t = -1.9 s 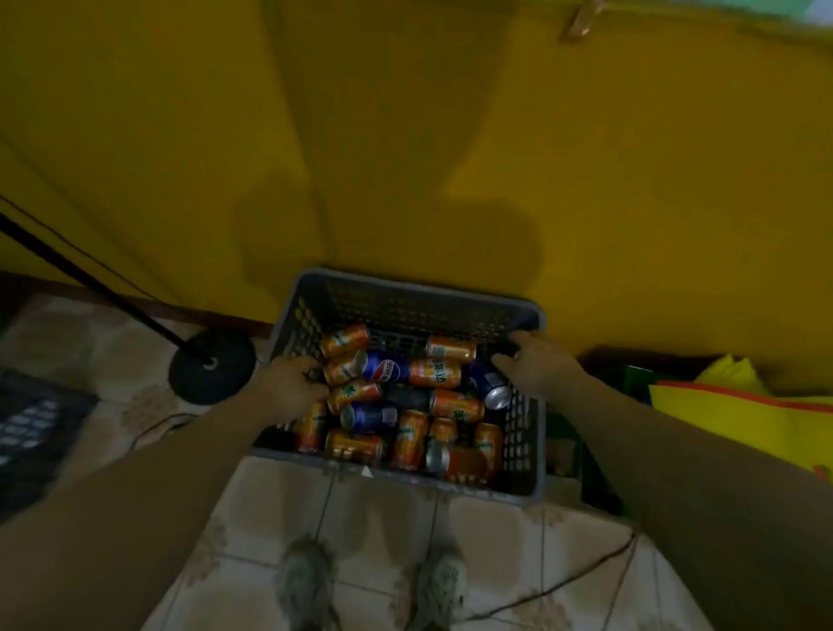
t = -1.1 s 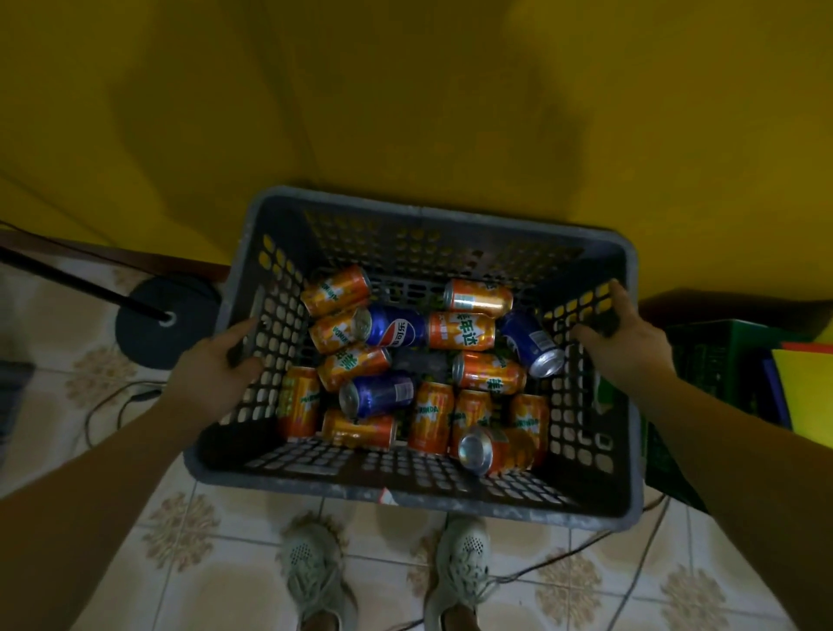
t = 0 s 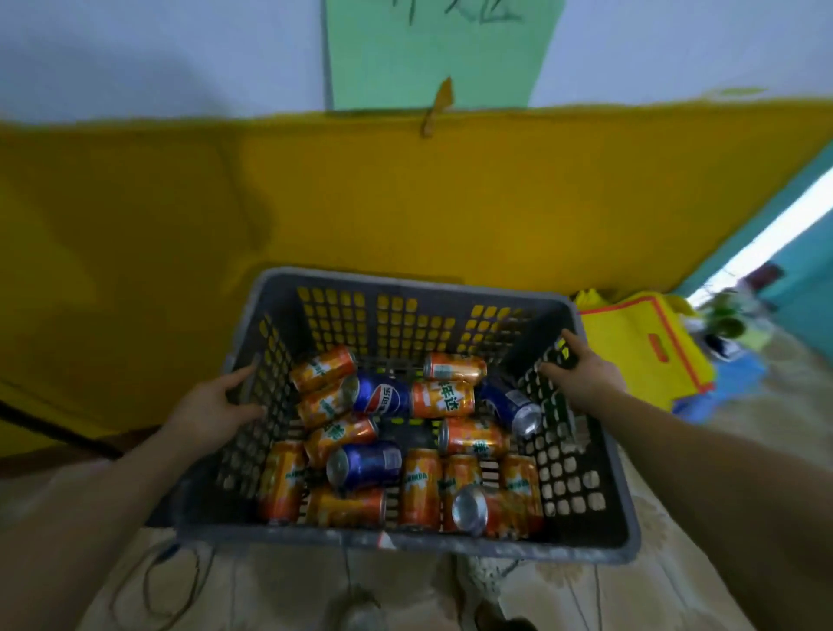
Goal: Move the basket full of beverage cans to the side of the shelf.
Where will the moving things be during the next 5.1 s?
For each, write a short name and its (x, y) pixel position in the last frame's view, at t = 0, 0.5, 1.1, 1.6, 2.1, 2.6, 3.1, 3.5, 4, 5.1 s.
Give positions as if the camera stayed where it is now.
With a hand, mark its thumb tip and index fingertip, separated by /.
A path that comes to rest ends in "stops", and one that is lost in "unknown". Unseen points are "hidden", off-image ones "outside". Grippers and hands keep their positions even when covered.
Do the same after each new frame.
gray plastic basket: (410, 419) (675, 548) outside outside outside hidden hidden hidden hidden outside
orange soda can: (491, 513) outside outside outside outside hidden hidden hidden hidden outside
blue Pepsi can: (364, 466) (566, 543) outside outside outside outside outside outside outside outside
orange soda can: (420, 489) (612, 614) outside outside outside outside outside outside hidden outside
orange soda can: (461, 479) outside outside outside outside hidden hidden hidden hidden outside
left hand: (266, 404)/(258, 363) (505, 409)/(517, 345) outside outside outside outside unknown
right hand: (540, 362)/(566, 329) outside unknown

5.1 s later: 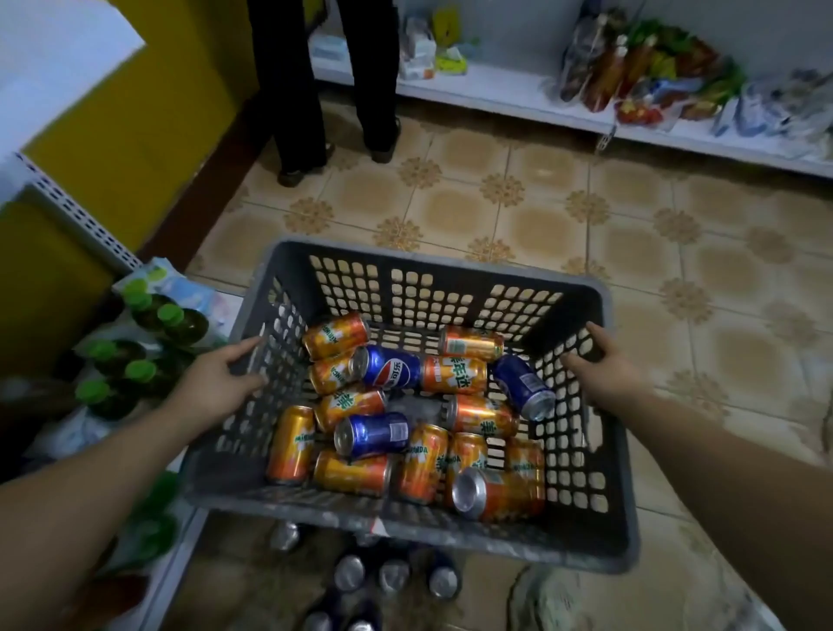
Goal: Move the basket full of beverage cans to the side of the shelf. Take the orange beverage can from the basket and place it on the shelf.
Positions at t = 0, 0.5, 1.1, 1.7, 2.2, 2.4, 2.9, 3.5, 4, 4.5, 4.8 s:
orange soda can: (492, 494) (463, 467) (457, 467) (435, 446) (312, 449) (100, 570) hidden hidden hidden hidden hidden
orange soda can: (423, 463) (414, 446) stops
orange soda can: (466, 457) (446, 441) (441, 457) stops
left hand: (267, 378)/(260, 337) (295, 393)/(291, 360) (327, 398)/(318, 363) (413, 466)/(409, 434) (308, 476)/(289, 397) (188, 569)/(117, 478) unknown
right hand: (558, 354)/(588, 322) (510, 363)/(532, 337) (480, 383)/(499, 348) (434, 468)/(433, 434) (323, 438)/(327, 394) (158, 504)/(203, 417) unknown

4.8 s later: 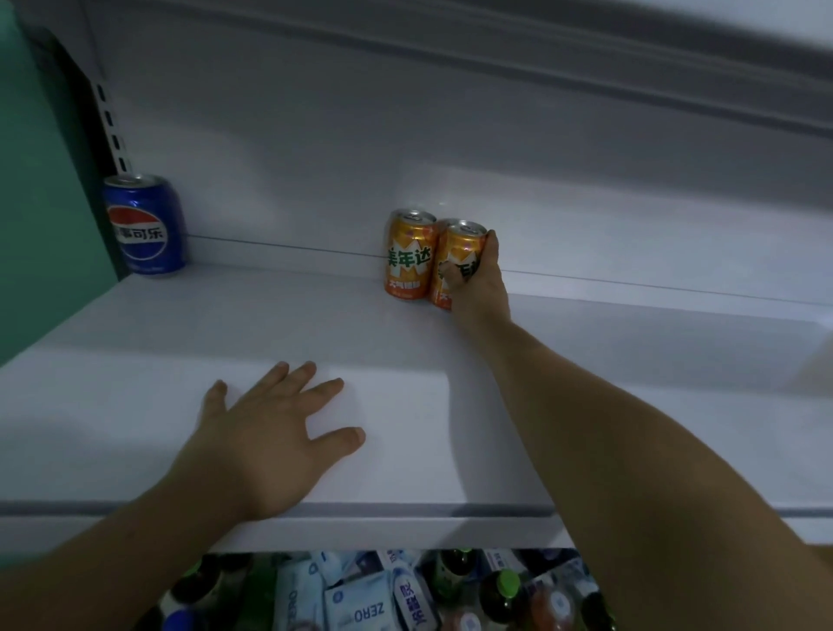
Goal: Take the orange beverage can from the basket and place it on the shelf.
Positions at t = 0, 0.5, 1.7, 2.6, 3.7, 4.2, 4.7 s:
blue Pepsi can: outside outside outside outside outside (763, 602) (255, 400)
left hand: (360, 420)/(342, 365) (361, 419)/(339, 365) outside outside outside (596, 545)/(537, 416) (118, 422)/(107, 366)
right hand: (444, 262)/(482, 230) (442, 273)/(495, 238) outside outside outside (642, 428)/(677, 349) (281, 357)/(327, 290)

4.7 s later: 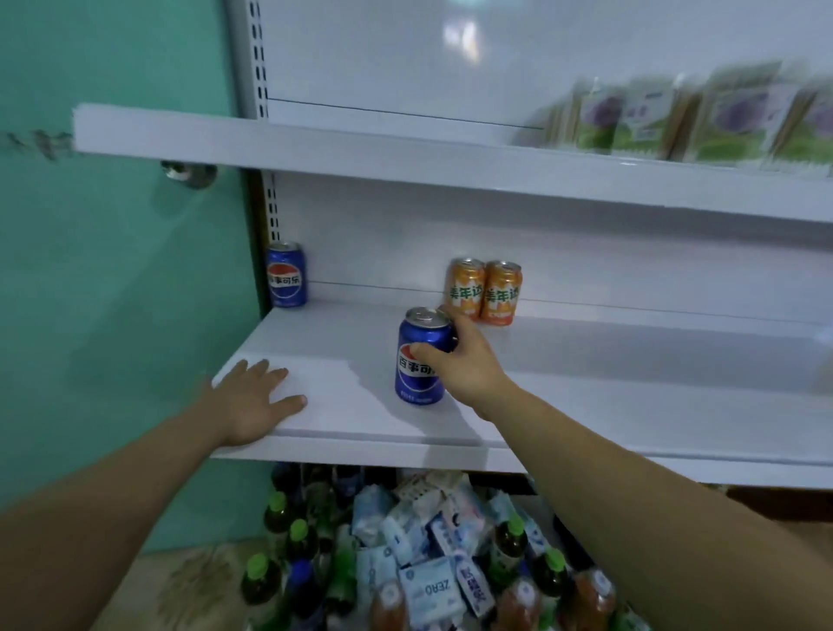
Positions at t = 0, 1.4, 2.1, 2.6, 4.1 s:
blue Pepsi can: (423, 356) (323, 279) stops
left hand: (306, 392)/(286, 363) (299, 389)/(284, 357) (494, 410)/(477, 368) outside outside
right hand: (411, 347)/(431, 310) (308, 272)/(336, 251) (621, 343)/(651, 317) outside outside

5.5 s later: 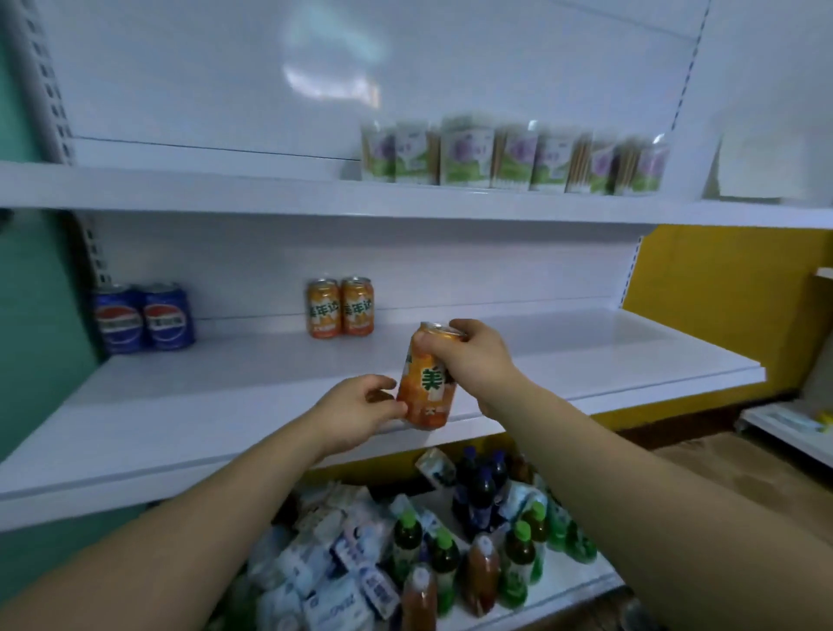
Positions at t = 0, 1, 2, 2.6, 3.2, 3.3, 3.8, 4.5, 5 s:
orange soda can: (429, 376) (390, 321) (388, 302) stops
orange soda can: outside outside outside outside outside outside outside outside (826, 626)
left hand: (408, 403)/(397, 384) (340, 405)/(324, 377) (340, 405)/(323, 378) (507, 425)/(491, 393) outside outside outside outside outside/(804, 607)
right hand: (414, 338)/(446, 323) (374, 322)/(403, 291) (375, 307)/(407, 282) (571, 376)/(590, 350) outside outside outside outside (829, 587)/outside

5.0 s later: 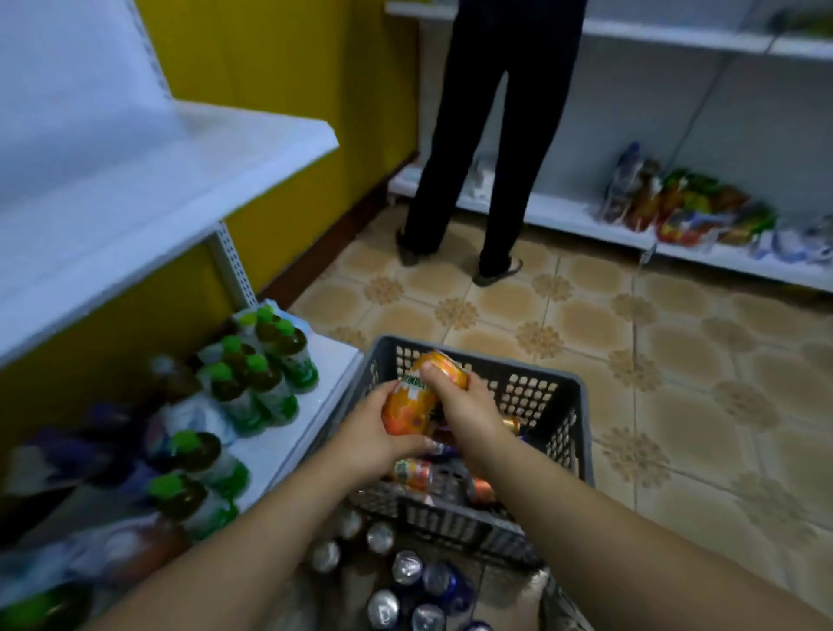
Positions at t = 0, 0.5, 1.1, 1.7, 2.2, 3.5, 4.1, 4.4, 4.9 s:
orange soda can: (422, 394) outside hidden outside outside outside hidden hidden hidden
left hand: (430, 441)/(409, 382) outside unknown
right hand: (412, 362)/(432, 370) outside unknown

